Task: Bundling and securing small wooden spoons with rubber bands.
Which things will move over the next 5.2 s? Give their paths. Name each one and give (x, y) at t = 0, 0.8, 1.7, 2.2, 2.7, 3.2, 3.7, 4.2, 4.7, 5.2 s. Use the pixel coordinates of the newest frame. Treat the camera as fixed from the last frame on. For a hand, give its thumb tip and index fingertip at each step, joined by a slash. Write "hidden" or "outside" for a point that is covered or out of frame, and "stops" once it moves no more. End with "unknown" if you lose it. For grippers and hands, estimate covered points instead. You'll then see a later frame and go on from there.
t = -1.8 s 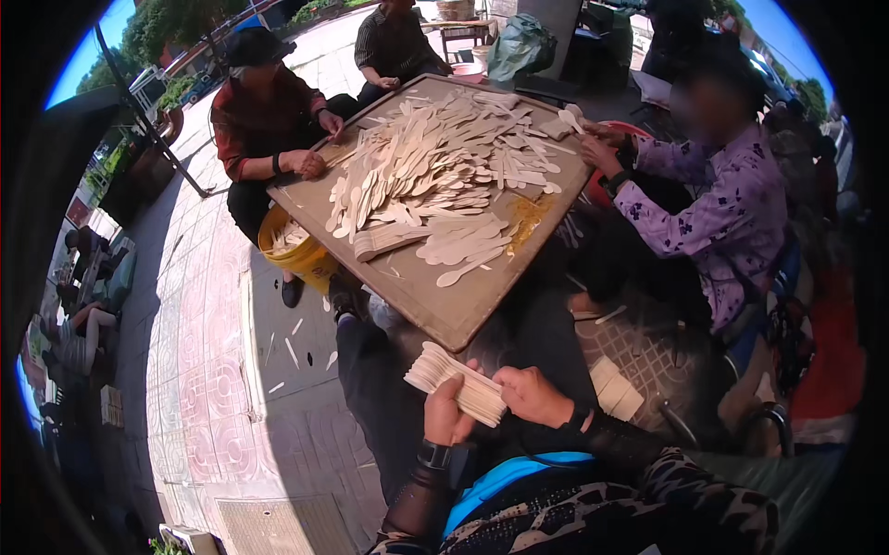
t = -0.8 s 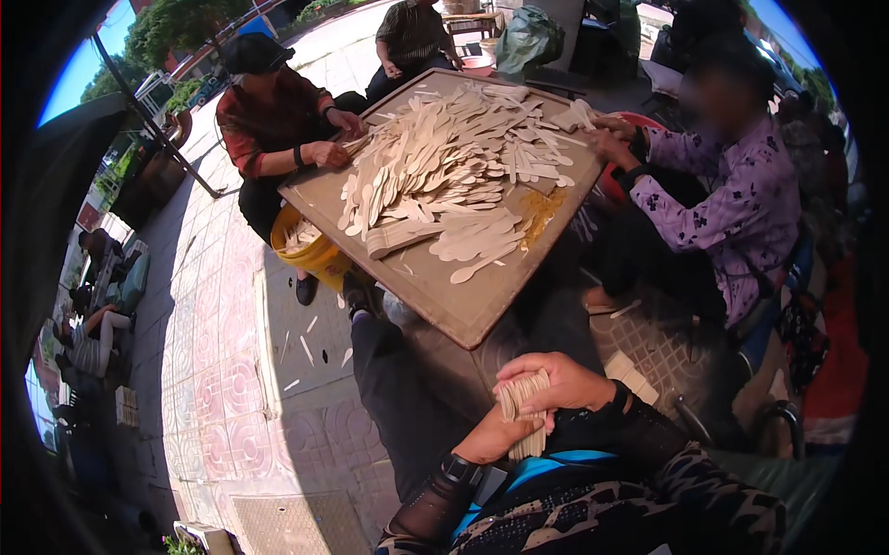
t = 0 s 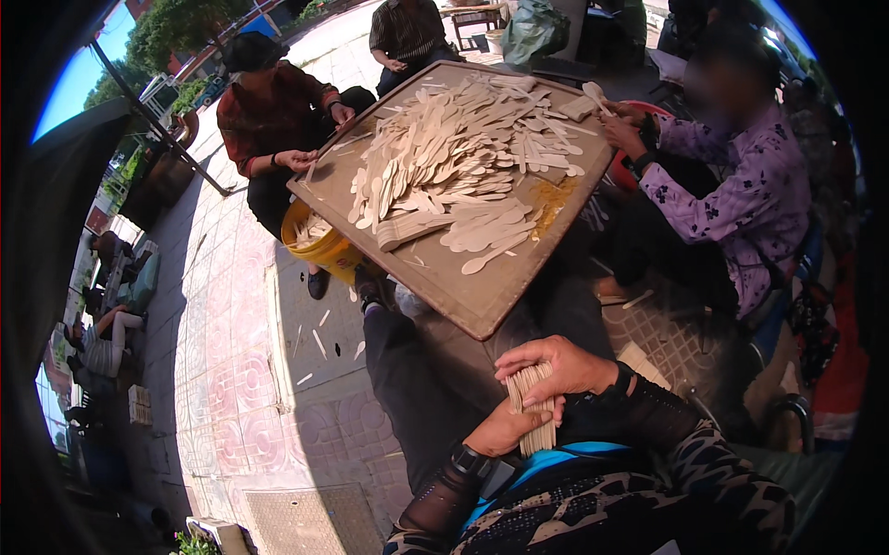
stacked bundle of wooden spoons: (533, 409) (484, 383) (463, 367) (452, 359) (458, 355) (469, 355) (451, 358) (454, 355) (466, 358) (511, 388)
single wooden spoon: (493, 255) (493, 255) (486, 258) (463, 233) (451, 325) (464, 340) hidden hidden hidden hidden
single wooden spoon: hidden hidden hidden (486, 240) (486, 240) (486, 240) (486, 240) (484, 231) (474, 345) hidden
left hand: (552, 414)/(558, 402) (497, 380)/(499, 362) (468, 359)/(470, 347) (458, 352)/(460, 337) (464, 344)/(465, 327) (479, 347)/(479, 328) (457, 350)/(455, 335) (455, 347)/(455, 333) (472, 352)/(471, 338) (525, 387)/(532, 373)
right hand: (521, 394)/(503, 371) (509, 418)/(504, 422) (508, 248)/(508, 250) (492, 240)/(497, 237) (486, 333)/(483, 332) (496, 350)/(492, 344) (501, 259)/(501, 259) (486, 237)/(488, 239) (486, 345)/(490, 347) (501, 364)/(481, 344)

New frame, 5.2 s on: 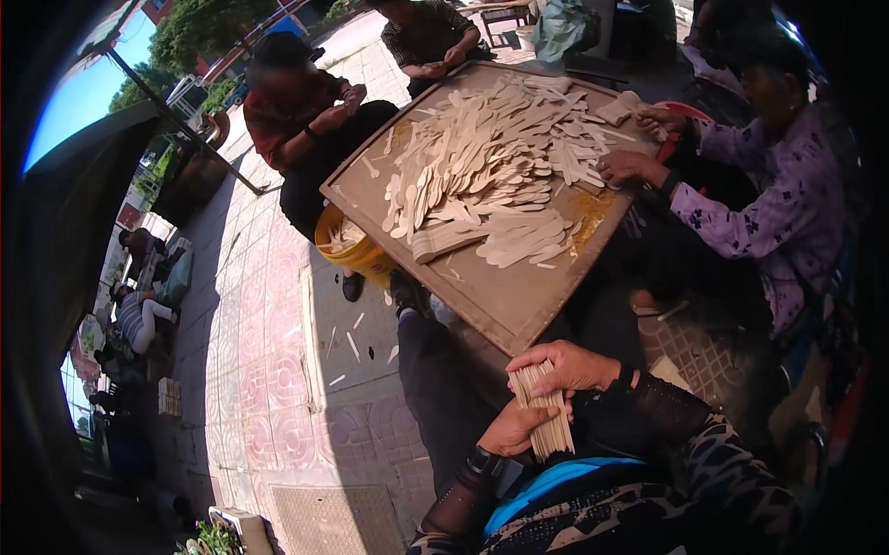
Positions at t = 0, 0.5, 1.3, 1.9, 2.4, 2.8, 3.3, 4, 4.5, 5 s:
stacked bundle of wooden spoons: (543, 408) (550, 417) (495, 374) (487, 366) (526, 385) (550, 411) (563, 415) (560, 417) (566, 429) (566, 432)
single wooden spoon: hidden hidden hidden (527, 251) (547, 340) (574, 411) (584, 427) hidden hidden hidden
left hand: (557, 408)/(566, 393) (563, 420)/(573, 405) (504, 369)/(508, 354) (493, 361)/(497, 346) (537, 382)/(544, 369) (560, 410)/(570, 391) (579, 420)/(582, 400) (575, 422)/(586, 399) (580, 435)/(590, 419) (581, 437)/(593, 422)
right hand: (535, 385)/(516, 362) (539, 400)/(520, 380) (548, 324)/(551, 319) (567, 245)/(564, 247) (546, 357)/(546, 348) (564, 379)/(556, 366) (578, 394)/(570, 371) (584, 403)/(565, 370) (572, 420)/(556, 384) (558, 416)/(542, 406)

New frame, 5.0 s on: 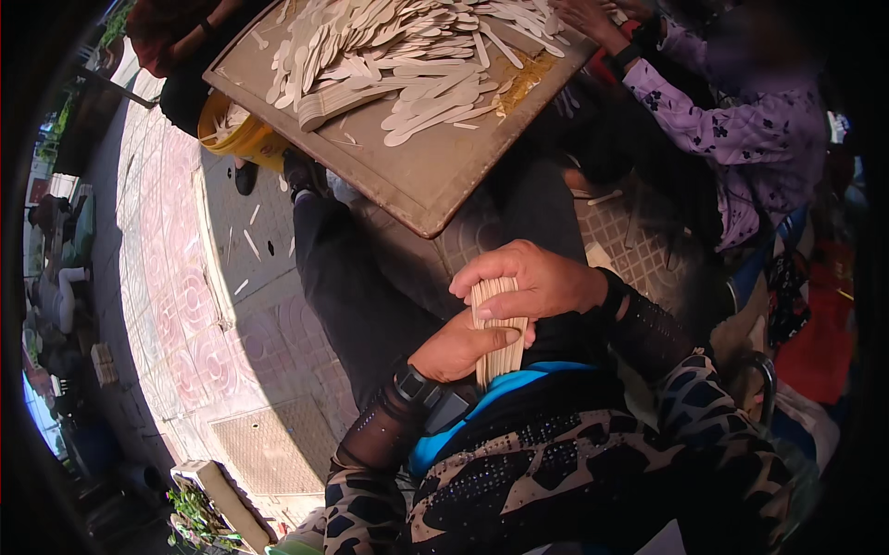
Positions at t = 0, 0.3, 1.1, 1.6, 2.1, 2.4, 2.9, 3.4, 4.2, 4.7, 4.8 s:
stacked bundle of wooden spoons: (497, 330) (498, 330) (434, 280) (398, 259) (410, 252) (443, 266) (440, 275) (423, 273) (440, 282) (469, 328) (463, 321)
single wooden spoon: hidden hidden (447, 90) (432, 81) (455, 218) (458, 242) (451, 247) (425, 240) hidden hidden hidden
single wooden spoon: hidden hidden hidden hidden hidden hidden hidden (436, 123) (450, 251) hidden hidden
left hand: (515, 335)/(529, 315) (507, 345)/(532, 316) (451, 275)/(458, 255) (405, 249)/(409, 229) (431, 250)/(428, 218) (464, 272)/(460, 238) (462, 275)/(463, 256) (433, 264)/(438, 245) (455, 276)/(456, 252) (482, 328)/(495, 303) (478, 322)/(493, 298)
right hand: (486, 310)/(464, 296) (484, 310)/(474, 300) (479, 94)/(472, 89) (470, 94)/(468, 94) (458, 209)/(466, 215) (459, 235)/(454, 246) (471, 173)/(457, 159) (456, 117)/(456, 119) (458, 260)/(459, 256) (472, 277)/(457, 255) (467, 268)/(453, 244)

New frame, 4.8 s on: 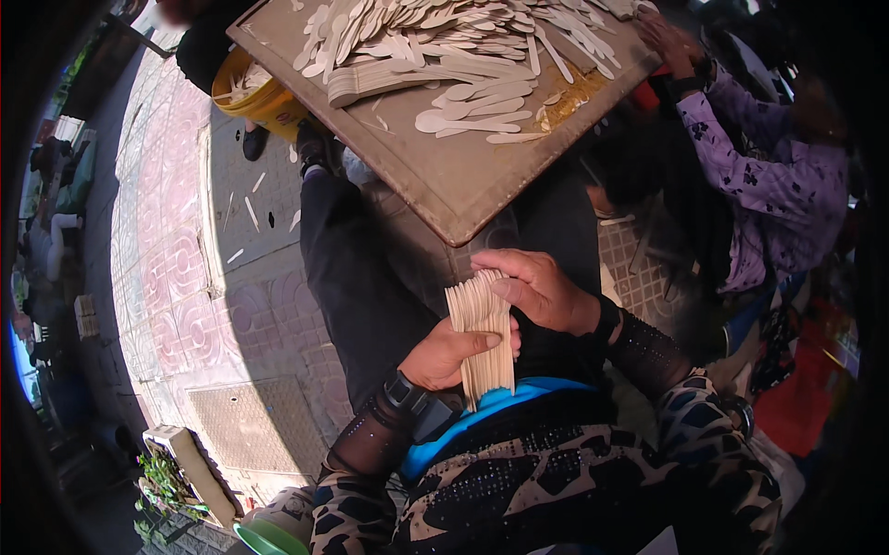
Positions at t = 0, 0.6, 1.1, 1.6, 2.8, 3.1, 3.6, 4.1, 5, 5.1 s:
stacked bundle of wooden spoons: (482, 337) (436, 286) (435, 249) (441, 254) (442, 263) (444, 262) (457, 273) (468, 287) (483, 320) (483, 322)
single wooden spoon: hidden (464, 129) (453, 216) (457, 232) (465, 234) (476, 235) (485, 264) (494, 279) hidden hidden
left hand: (497, 340)/(512, 317) (447, 282)/(454, 257) (442, 235)/(448, 209) (452, 244)/(456, 224) (452, 255)/(459, 229) (460, 258)/(464, 231) (473, 273)/(474, 243) (481, 297)/(485, 262) (495, 320)/(510, 298) (497, 322)/(512, 302)
right hand: (497, 286)/(482, 257) (484, 120)/(486, 121) (486, 236)/(479, 238) (483, 249)/(478, 251) (484, 268)/(485, 273) (492, 268)/(488, 269) (496, 276)/(507, 276) (497, 280)/(505, 288) (501, 307)/(479, 249) (501, 311)/(477, 256)

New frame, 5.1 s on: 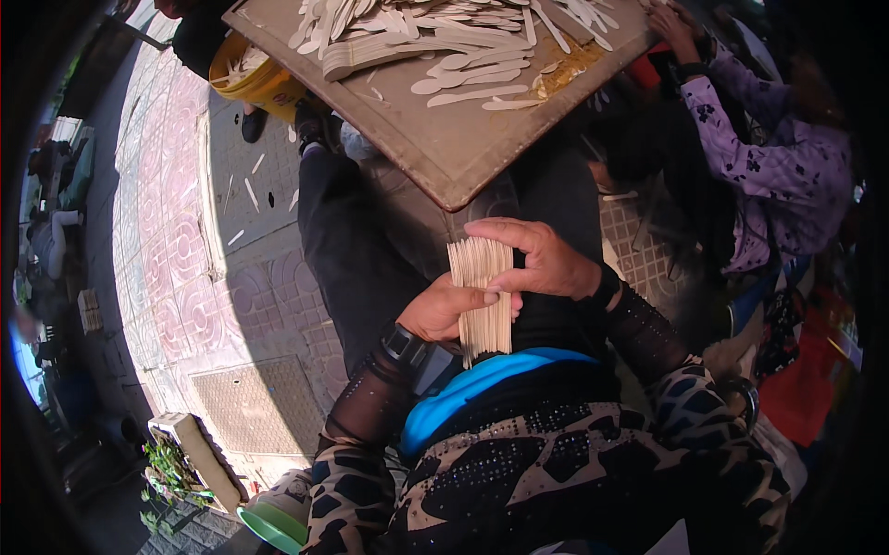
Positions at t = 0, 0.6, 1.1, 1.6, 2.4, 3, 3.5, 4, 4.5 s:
stacked bundle of wooden spoons: (482, 296) (474, 282) (466, 276) (470, 274) (469, 274) (452, 269) (457, 269) stops
fanned bunch of wooden spoons: hidden (469, 72) (470, 70) (483, 69) outside (467, 62) (468, 54) (478, 63) (511, 31)
left hand: (495, 296)/(511, 275) (486, 285)/(505, 266) (477, 275)/(495, 257) (479, 276)/(499, 255) (479, 277)/(497, 255) (463, 269)/(480, 248) (465, 268)/(482, 247) (471, 273)/(487, 252) (472, 269)/(487, 249)
right hand: (499, 284)/(474, 228) (493, 232)/(477, 193) (501, 92)/(501, 90) (522, 106)/(522, 101) outside/(547, 2) (498, 61)/(495, 61) (508, 62)/(509, 62) (509, 70)/(508, 70) (528, 40)/(526, 39)

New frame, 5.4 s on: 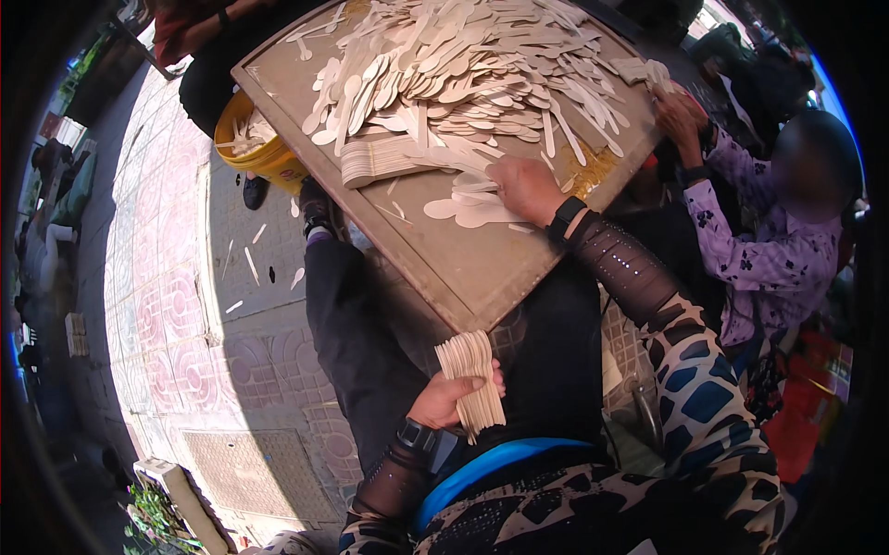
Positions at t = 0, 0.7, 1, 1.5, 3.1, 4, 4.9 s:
stacked bundle of wooden spoons: (472, 383) (463, 387) (419, 379) (392, 377) (391, 362) (414, 350) (494, 386)
fanned bunch of wooden spoons: (485, 185) (500, 202) (485, 208) (467, 200) (487, 203) (497, 215) (497, 215)
single wooden spoon: hidden hidden hidden hidden hidden (533, 328) (515, 368)
left hand: (481, 384)/(494, 362) (472, 387)/(487, 362) (424, 377)/(435, 348) (392, 371)/(402, 343) (386, 359)/(397, 330) (416, 342)/(431, 310) (510, 384)/(516, 351)
right hand: (503, 182)/(500, 180) (537, 215)/(538, 215) (478, 245)/(476, 254) (454, 217)/(452, 224) (553, 216)/(549, 212) (565, 297)/(559, 297) (514, 345)/(496, 325)

